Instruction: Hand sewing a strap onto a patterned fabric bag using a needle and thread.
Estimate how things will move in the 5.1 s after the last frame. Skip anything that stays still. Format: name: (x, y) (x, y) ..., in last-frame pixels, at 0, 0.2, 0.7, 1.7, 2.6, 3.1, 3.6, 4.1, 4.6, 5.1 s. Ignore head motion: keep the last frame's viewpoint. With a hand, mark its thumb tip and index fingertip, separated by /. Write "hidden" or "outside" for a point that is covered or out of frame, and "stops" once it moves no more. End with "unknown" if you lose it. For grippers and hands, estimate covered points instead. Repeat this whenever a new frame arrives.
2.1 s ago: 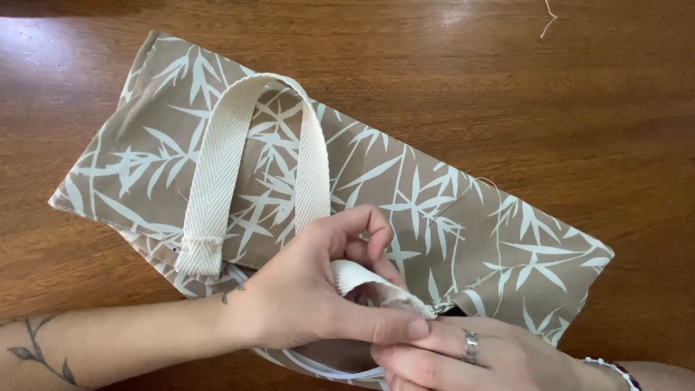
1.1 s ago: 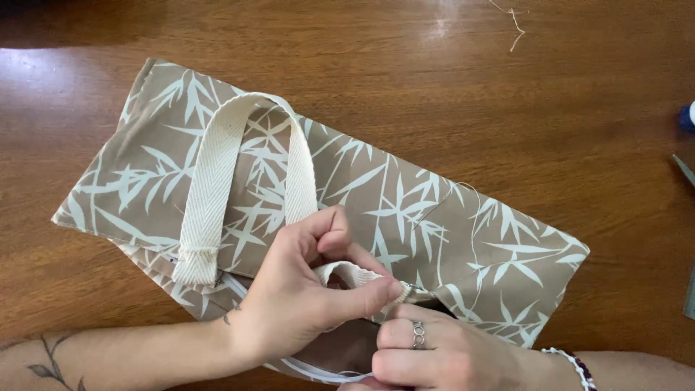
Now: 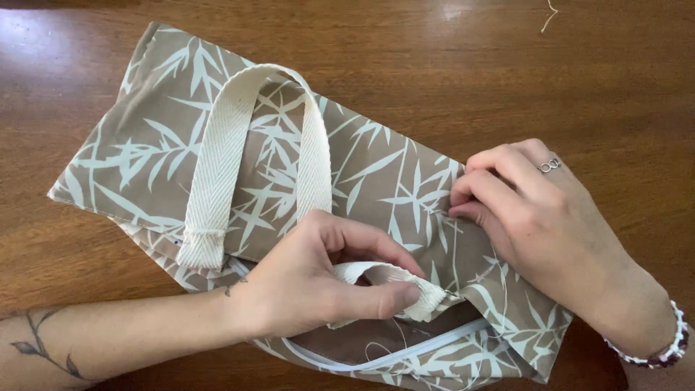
sewing needle with thread: (447, 206) (464, 197) (445, 206) (434, 297) (432, 298) (433, 298) (432, 298) (430, 296) (426, 291) hidden
left hand: (417, 296)/(418, 282) (417, 296)/(414, 284) (416, 307)/(423, 300) (418, 308)/(423, 298) (416, 306)/(423, 297) (417, 304)/(424, 296) (415, 304)/(423, 296) (414, 302)/(422, 293) (414, 299)/(421, 288) (404, 348)/(405, 333)
right hand: (457, 200)/(464, 198) (493, 193)/(477, 192) (456, 215)/(456, 195) (461, 312)/(432, 314) (465, 308)/(427, 315) (463, 311)/(425, 313) (460, 306)/(426, 313) (463, 318)/(420, 316) (446, 301)/(414, 307) (510, 348)/(472, 342)

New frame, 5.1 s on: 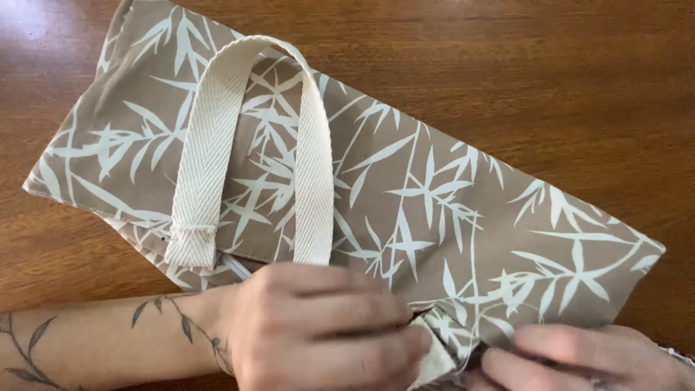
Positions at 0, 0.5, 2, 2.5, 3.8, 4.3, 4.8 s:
brown leaf-patterned fabric bag: (339, 200) (337, 197) (339, 210) (333, 210) stops
cream woven strap: (314, 117) (315, 113) (321, 146) (323, 142) (320, 150) stops
left hand: (411, 375)/(413, 353) (403, 348)/(412, 343) (459, 389)/(402, 355) outside/(394, 351) outside/(374, 337) outside/(370, 332) outside/(369, 330)
right hand: (528, 360)/(485, 352) (489, 356)/(466, 343) (463, 354)/(477, 351) (475, 357)/(494, 362) (460, 375)/(497, 353) (461, 362)/(491, 351) (457, 364)/(490, 347)

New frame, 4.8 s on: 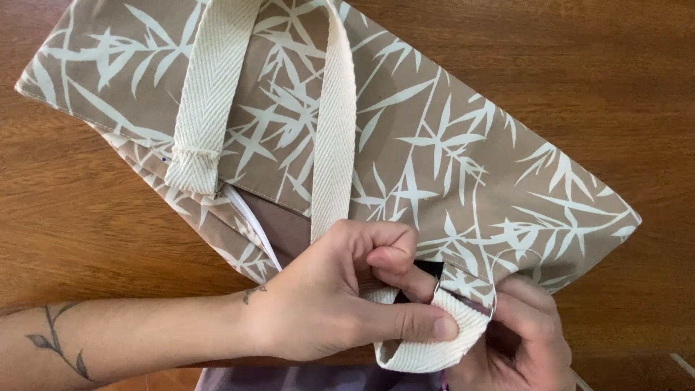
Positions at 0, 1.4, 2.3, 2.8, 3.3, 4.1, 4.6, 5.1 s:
brown leaf-patterned fabric bag: (341, 154) (343, 162) (341, 172) (339, 172) (340, 171) (350, 172) stops
cream woven strap: (340, 76) (343, 83) (345, 97) (342, 97) (342, 97) (350, 101) stops
sewing needle with thread: hidden hidden (467, 358) (465, 355) (462, 349) (471, 344) (469, 343) (464, 337)
left hand: (449, 332)/(371, 264) (452, 358)/(409, 304) (455, 361)/(396, 311) (451, 364)/(391, 312) (446, 358)/(389, 310) (452, 352)/(389, 293) (453, 351)/(387, 291) (446, 353)/(397, 304)
right hand: (447, 310)/(480, 296) (462, 340)/(466, 341) (473, 359)/(486, 359) (471, 360)/(477, 342) (480, 348)/(477, 340) (473, 333)/(489, 344) (483, 335)/(482, 352) (484, 330)/(476, 360)

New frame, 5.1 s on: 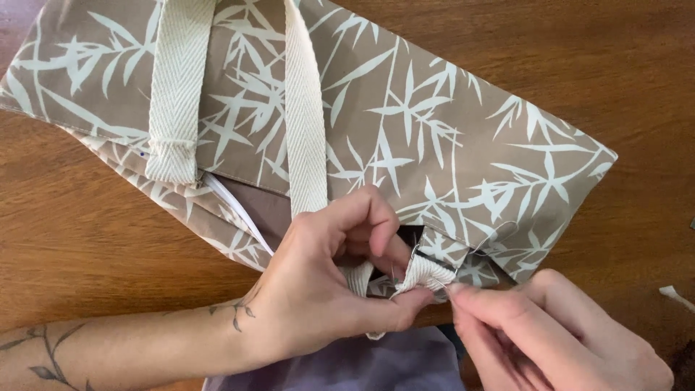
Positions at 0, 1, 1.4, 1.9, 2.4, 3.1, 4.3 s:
brown leaf-patterned fabric bag: (315, 139) (299, 143) (293, 138) (299, 122) (301, 127) stops
cream woven strap: (304, 67) (289, 56) (285, 40) (296, 36) stops
sewing needle with thread: (445, 287) (412, 234) (407, 183) (405, 176) (407, 189) (406, 195) (437, 144)
left hand: (426, 300)/(372, 259) (411, 340)/(404, 229) (394, 220)/(392, 200) (393, 195)/(393, 200) (403, 224)/(418, 209) (403, 226)/(417, 207) (396, 209)/(400, 206)
right hand: (464, 278)/(457, 305) (413, 257)/(431, 243) (403, 183)/(400, 157) (420, 173)/(408, 178) (421, 169)/(406, 180) (416, 184)/(406, 188) (446, 168)/(435, 145)

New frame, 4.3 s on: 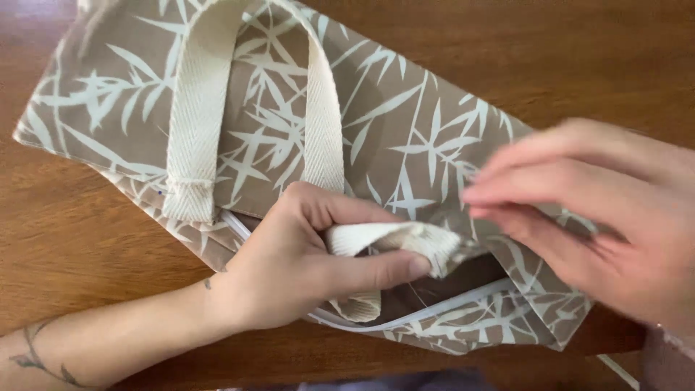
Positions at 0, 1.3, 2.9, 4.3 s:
brown leaf-patterned fabric bag: (324, 180) (313, 182) (341, 190) (333, 184)
sewing needle with thread: (467, 204) (515, 239) outside (562, 225)
left hand: (420, 273)/(424, 266) (421, 261)/(396, 273) (421, 265)/(405, 268) (422, 269)/(398, 270)
right hand: (476, 230)/(465, 206) (519, 241)/(544, 261) outside (582, 227)/(536, 244)

